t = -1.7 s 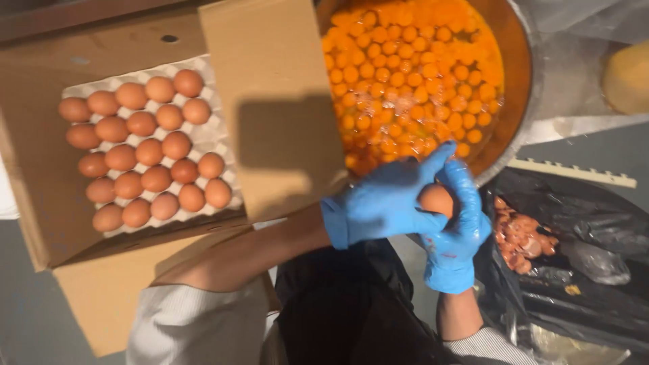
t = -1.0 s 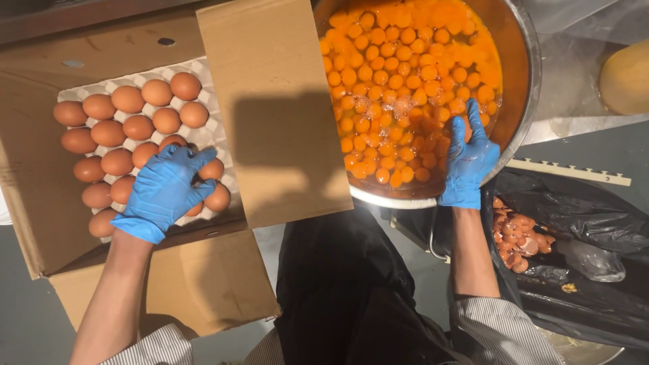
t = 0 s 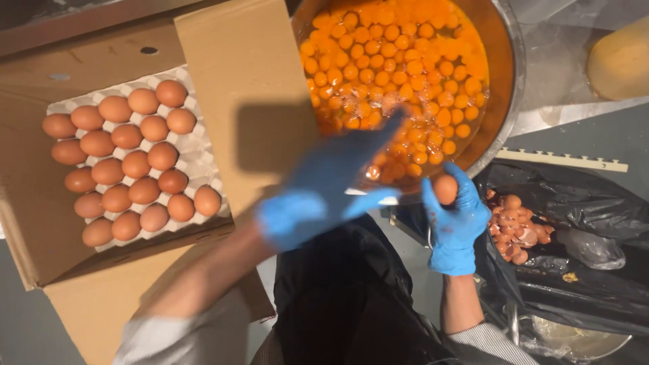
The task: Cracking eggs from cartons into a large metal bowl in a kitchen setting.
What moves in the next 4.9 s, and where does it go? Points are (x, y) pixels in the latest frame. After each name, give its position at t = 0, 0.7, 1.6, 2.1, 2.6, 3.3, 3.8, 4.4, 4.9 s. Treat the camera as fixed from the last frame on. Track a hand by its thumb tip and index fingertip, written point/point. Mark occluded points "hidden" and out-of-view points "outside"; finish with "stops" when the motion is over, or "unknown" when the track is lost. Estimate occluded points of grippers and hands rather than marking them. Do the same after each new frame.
brown egg: (445, 189) (464, 140) hidden hidden hidden hidden hidden hidden hidden
brown egg: (208, 201) (199, 203) (438, 169) (503, 168) hidden hidden hidden hidden hidden
brown egg: (182, 121) (182, 121) (182, 121) (168, 123) (449, 193) (451, 140) hidden hidden hidden
brown egg: (171, 93) (171, 93) (171, 93) (171, 93) (171, 93) (164, 102) (417, 191) (428, 140) hidden
brown egg: (143, 101) (143, 101) (143, 101) (143, 101) (143, 101) (143, 101) (143, 101) (149, 113) (376, 170)
left hand: (379, 192)/(381, 114) (198, 211)/(197, 189) (185, 149)/(174, 113) (191, 141)/(172, 110) (418, 206)/(428, 121) (176, 120)/(156, 94) (415, 214)/(405, 195) (152, 120)/(143, 100) (371, 187)/(377, 158)
right hand: (417, 181)/(441, 164) (457, 134)/(480, 118) (423, 161)/(444, 153) (483, 156)/(514, 143) (422, 197)/(453, 172) (437, 141)/(468, 118) (404, 200)/(457, 158) (417, 133)/(436, 115) (412, 189)/(471, 149)

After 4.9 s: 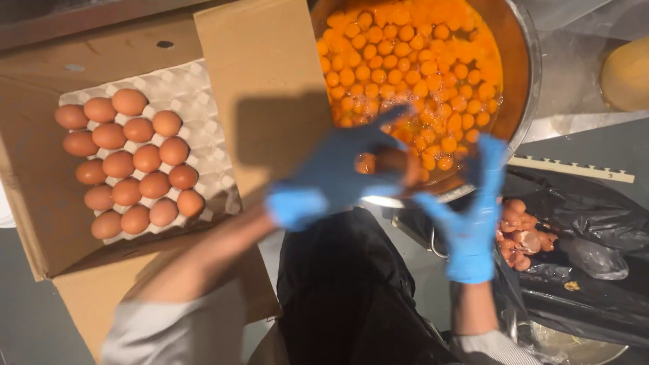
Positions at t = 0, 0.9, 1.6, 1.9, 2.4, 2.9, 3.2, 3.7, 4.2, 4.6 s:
brown egg: (398, 165) (510, 171) hidden hidden hidden hidden hidden hidden hidden hidden
brown egg: (167, 123) (154, 110) (447, 184) (455, 138) (504, 152) hidden hidden hidden hidden hidden
brown egg: (174, 151) (174, 151) (174, 151) (174, 151) (170, 144) (418, 155) (437, 172) (436, 153) (530, 223) hidden
dark brown egg: (182, 176) (182, 176) (182, 176) (182, 176) (182, 176) (182, 176) (182, 176) (182, 176) (201, 165) (445, 192)
left hand: (391, 183)/(398, 154) (160, 120)/(162, 97) (195, 119)/(180, 75) (174, 163)/(175, 136) (180, 156)/(177, 136) (417, 168)/(417, 155) (440, 182)/(444, 114) (184, 185)/(179, 151) (212, 183)/(191, 130) (442, 212)/(450, 143)
right hand: (427, 187)/(490, 148) (486, 166)/(515, 152) (435, 177)/(455, 166) (440, 135)/(461, 124) (494, 146)/(527, 130) (505, 198)/(523, 164) (416, 181)/(443, 149) (425, 153)/(447, 138) (514, 217)/(527, 226) (411, 198)/(460, 162)

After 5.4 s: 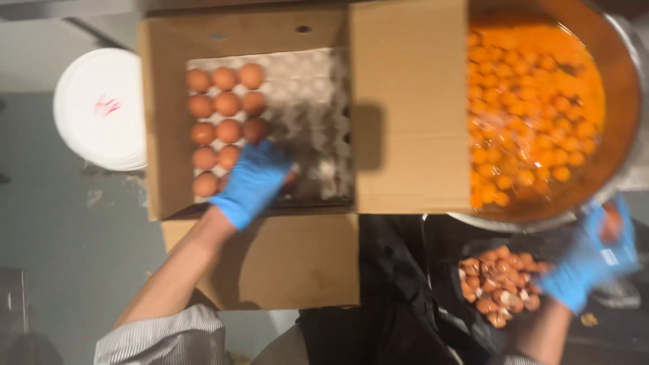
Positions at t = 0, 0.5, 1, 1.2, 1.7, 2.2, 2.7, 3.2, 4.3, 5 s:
brown egg: (288, 179) (405, 186) (508, 229) (517, 208) (564, 154) hidden hidden hidden hidden hidden
brown egg: (250, 76) (250, 76) (254, 74) (256, 74) (259, 72) (530, 206) (526, 215) (550, 162) hidden hidden
brown egg: (253, 102) (253, 102) (253, 102) (253, 102) (253, 102) (253, 102) (254, 103) (255, 103) (536, 185) hidden
brown egg: (256, 130) (256, 130) (256, 130) (256, 130) (256, 130) (256, 130) (256, 130) (256, 130) hidden (531, 211)
left hand: (277, 174)/(278, 168) (410, 215)/(396, 176) (267, 96)/(275, 63) (244, 84)/(246, 62) (258, 81)/(257, 71) (533, 222)/(558, 156) (285, 87)/(276, 52) (256, 109)/(252, 86) (268, 123)/(261, 94) (507, 230)/(514, 170)
right hand: (592, 210)/(609, 203) (475, 228)/(542, 196) (492, 219)/(518, 222) (496, 197)/(516, 200) (552, 147)/(572, 132) (542, 253)/(646, 242) (502, 201)/(531, 198) (537, 156)/(568, 140) (515, 176)/(542, 166) (479, 239)/(553, 198)

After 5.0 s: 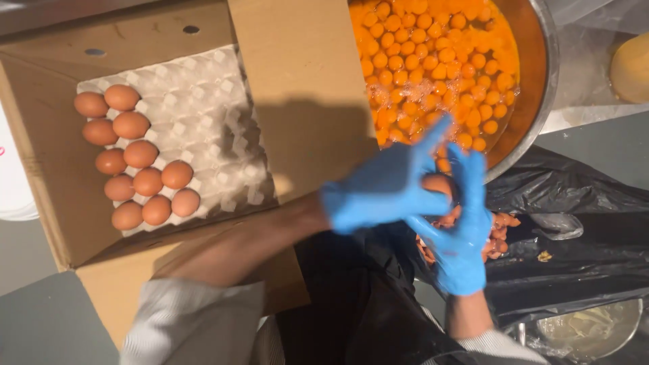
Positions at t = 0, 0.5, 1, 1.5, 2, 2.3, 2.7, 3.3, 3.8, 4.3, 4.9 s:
brown egg: (437, 190) (463, 151) (473, 144) (482, 122) (529, 118) (521, 221) hidden hidden hidden hidden hidden
brown egg: (176, 174) (176, 174) (176, 174) (176, 174) (180, 169) (233, 154) (459, 195) (488, 157) hidden hidden hidden
pale brown egg: (185, 203) (185, 203) (185, 203) (185, 203) (185, 203) (185, 203) (185, 203) (184, 204) (418, 185) (465, 156) (510, 211)
brown egg: (121, 97) (121, 97) (121, 97) (121, 97) (121, 97) (121, 97) (121, 97) (121, 97) (121, 97) (121, 97) (222, 107)
left hand: (432, 202)/(431, 138) (179, 165)/(174, 131) (182, 177)/(180, 157) (186, 179)/(179, 159) (180, 177)/(176, 152) (241, 180)/(220, 108) (435, 207)/(428, 123) (183, 208)/(179, 192) (412, 198)/(414, 185) (141, 103)/(125, 81) (229, 128)/(206, 62)
right hand: (417, 210)/(474, 157) (448, 138)/(473, 132) (452, 130)/(473, 131) (499, 110)/(501, 84) (553, 116)/(553, 83) (532, 218)/(560, 208) (433, 191)/(460, 171) (469, 157)/(494, 141) (394, 204)/(455, 153) (450, 148)/(471, 136) (490, 203)/(540, 193)

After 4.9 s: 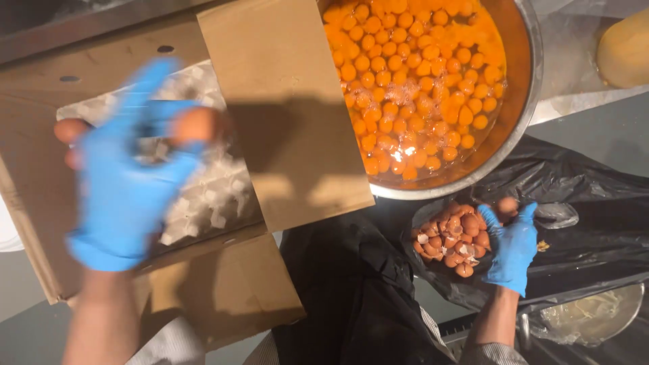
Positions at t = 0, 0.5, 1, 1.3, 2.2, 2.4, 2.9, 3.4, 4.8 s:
brown egg: (198, 126) (445, 186) (468, 146) (499, 220) hidden hidden hidden hidden hidden
brown egg: (104, 144) (104, 144) (104, 144) (136, 140) (477, 127) (484, 115) (543, 168) hidden hidden
brown egg: (118, 171) (118, 171) (118, 171) (118, 171) (118, 171) (118, 171) (137, 163) (451, 197) hidden
brown egg: (133, 199) (133, 199) (133, 199) (133, 199) (133, 199) (133, 199) (133, 199) (133, 199) (403, 210)
left hand: (208, 145)/(179, 78) (264, 153)/(247, 100) (134, 154)/(113, 127) (145, 151)/(122, 115) (138, 198)/(126, 164) (139, 193)/(124, 158) (148, 176)/(127, 138) (431, 214)/(441, 129) (394, 225)/(394, 126)
right hand: (487, 200)/(538, 188) (436, 180)/(459, 166) (456, 140)/(483, 122) (482, 214)/(515, 203) (459, 120)/(484, 109) (470, 108)/(493, 91) (528, 157)/(558, 143) (426, 194)/(460, 166) (384, 222)/(435, 163)

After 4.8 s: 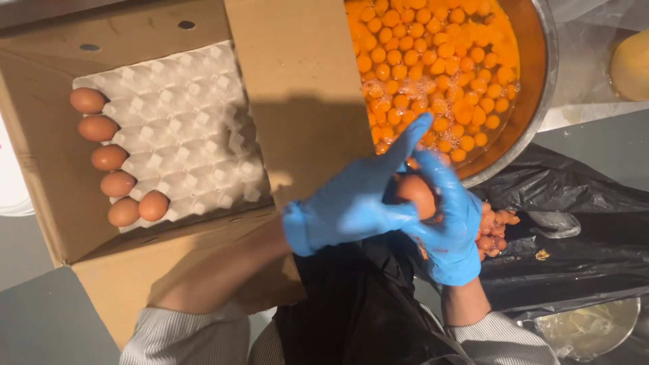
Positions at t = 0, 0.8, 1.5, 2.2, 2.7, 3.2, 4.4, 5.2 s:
brown egg: (414, 196) (479, 137) hidden hidden hidden hidden hidden hidden
brown egg: (153, 205) (146, 200) (394, 178) (473, 167) hidden hidden hidden hidden
brown egg: (87, 100) (87, 100) (87, 100) (167, 120) (233, 137) (443, 194) hidden hidden
brown egg: (97, 128) (97, 128) (97, 128) (97, 128) (97, 128) hidden (462, 178) (510, 152)
brown egg: (109, 157) (109, 157) (109, 157) (109, 157) (109, 157) hidden hidden (217, 98)
left hand: (403, 212)/(408, 115) (156, 209)/(149, 187) (383, 206)/(403, 123) (115, 98)/(88, 75) (242, 159)/(228, 107) (159, 111)/(137, 67) (139, 134)/(105, 98) (227, 105)/(208, 61)
right hand: (392, 211)/(445, 154) (466, 133)/(491, 112) (502, 210)/(547, 197) (455, 160)/(478, 145) (476, 210)/(542, 186) (431, 186)/(452, 177) (438, 171)/(459, 167) (500, 147)/(504, 129)

